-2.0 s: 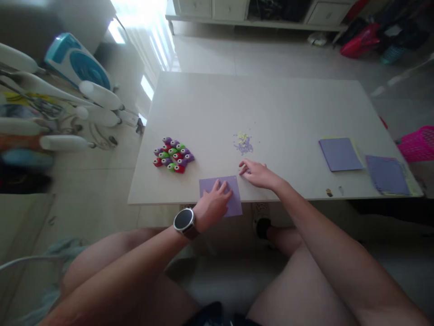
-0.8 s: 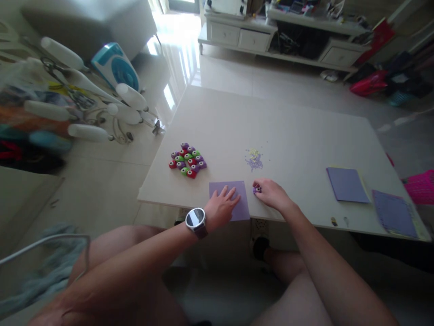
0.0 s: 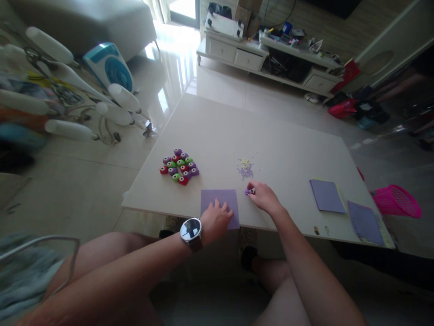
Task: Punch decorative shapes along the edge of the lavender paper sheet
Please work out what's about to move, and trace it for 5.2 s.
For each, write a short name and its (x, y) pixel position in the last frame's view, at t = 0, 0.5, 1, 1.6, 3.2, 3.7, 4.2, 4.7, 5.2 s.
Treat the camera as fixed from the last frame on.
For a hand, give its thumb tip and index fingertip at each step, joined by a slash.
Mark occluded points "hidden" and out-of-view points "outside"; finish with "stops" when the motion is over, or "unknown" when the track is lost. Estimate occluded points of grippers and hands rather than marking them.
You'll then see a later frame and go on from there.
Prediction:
purple craft punch: (250, 192) (298, 204) (300, 206) (303, 209) stops
red craft punch: (183, 180) (183, 180) (183, 180) hidden (237, 190) (245, 190) stops
left hand: (224, 224)/(231, 214) (223, 226)/(229, 215) (223, 214)/(227, 205) (204, 198)/(202, 190) (226, 197)/(234, 188) (213, 204)/(219, 203) (217, 199)/(220, 191) (219, 190)/(222, 191) (220, 190)/(224, 188)
right hand: (250, 193)/(247, 192) (295, 204)/(298, 203) (284, 193)/(287, 189) (260, 191)/(261, 189) (238, 194)/(235, 191) (246, 193)/(243, 193) (248, 196)/(243, 196) (248, 194)/(243, 193) (247, 192)/(242, 192)

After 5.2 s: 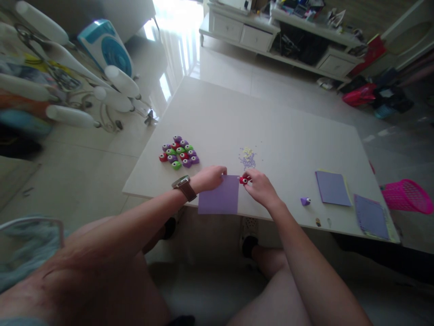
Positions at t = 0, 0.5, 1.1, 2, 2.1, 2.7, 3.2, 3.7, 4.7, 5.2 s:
red craft punch: (245, 180) (244, 181) (239, 187) (240, 188) (239, 188) (238, 187) (238, 186) (238, 185) (240, 186) (248, 186)
left hand: (220, 179)/(225, 177) (220, 180)/(225, 177) (224, 186)/(229, 179) (229, 194)/(227, 187) (229, 194)/(228, 187) (229, 194)/(228, 187) (228, 193)/(227, 187) (227, 193)/(226, 187) (241, 186)/(229, 185) (231, 196)/(229, 188)
right hand: (248, 182)/(243, 182) (247, 183)/(242, 183) (241, 189)/(238, 190) (239, 188)/(242, 190) (238, 188)/(241, 190) (236, 188)/(241, 187) (235, 188)/(240, 186) (236, 188)/(241, 186) (238, 189)/(241, 186) (247, 188)/(249, 186)

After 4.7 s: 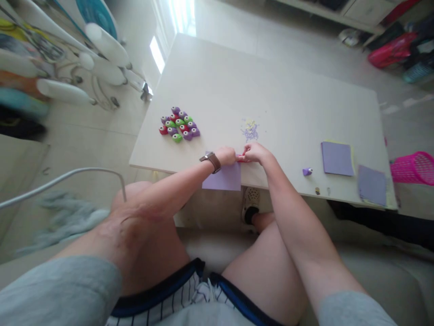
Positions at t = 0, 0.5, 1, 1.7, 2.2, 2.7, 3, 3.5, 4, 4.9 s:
lavender paper sheet: (222, 174) (221, 172) (218, 170) (217, 175) (215, 174) (212, 173) (212, 173) (215, 162) (214, 162) (228, 156)
red craft punch: (241, 158) (249, 157) (253, 156) (252, 155) (251, 155) (251, 156) (251, 157) (251, 155) (276, 163) (291, 168)
left hand: (242, 158)/(231, 158) (232, 168)/(230, 160) (228, 179)/(231, 168) (220, 166)/(222, 158) (219, 166)/(224, 153) (215, 163)/(219, 151) (214, 161)/(222, 150) (221, 156)/(226, 152) (227, 167)/(230, 164) (239, 166)/(242, 165)
right hand: (240, 161)/(243, 157) (248, 159)/(250, 158) (253, 158)/(252, 158) (250, 161)/(250, 158) (247, 158)/(244, 157) (243, 164)/(236, 164) (249, 158)/(243, 148) (251, 157)/(248, 155) (277, 165)/(272, 165) (274, 158)/(276, 156)

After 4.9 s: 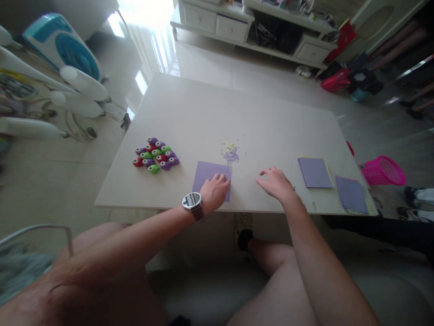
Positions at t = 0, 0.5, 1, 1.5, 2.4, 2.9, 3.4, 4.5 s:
lavender paper sheet: (212, 181) (215, 181) (214, 186) (210, 189) (206, 191) stops
red craft punch: (275, 187) (284, 190) stops
purple craft punch: (174, 161) (174, 161) (174, 161) (174, 161) hidden hidden hidden (234, 175)
left hand: (223, 192)/(228, 189) (225, 194)/(230, 189) (225, 201)/(230, 192) (219, 203)/(224, 195) (181, 165)/(184, 161) (178, 162)/(184, 161) unknown
right hand: (258, 179)/(260, 176) (249, 182)/(249, 178) (233, 176)/(229, 170) (234, 171)/(232, 165) (220, 191)/(212, 181) (228, 177)/(225, 172) (229, 178)/(226, 173) (237, 177)/(233, 176)

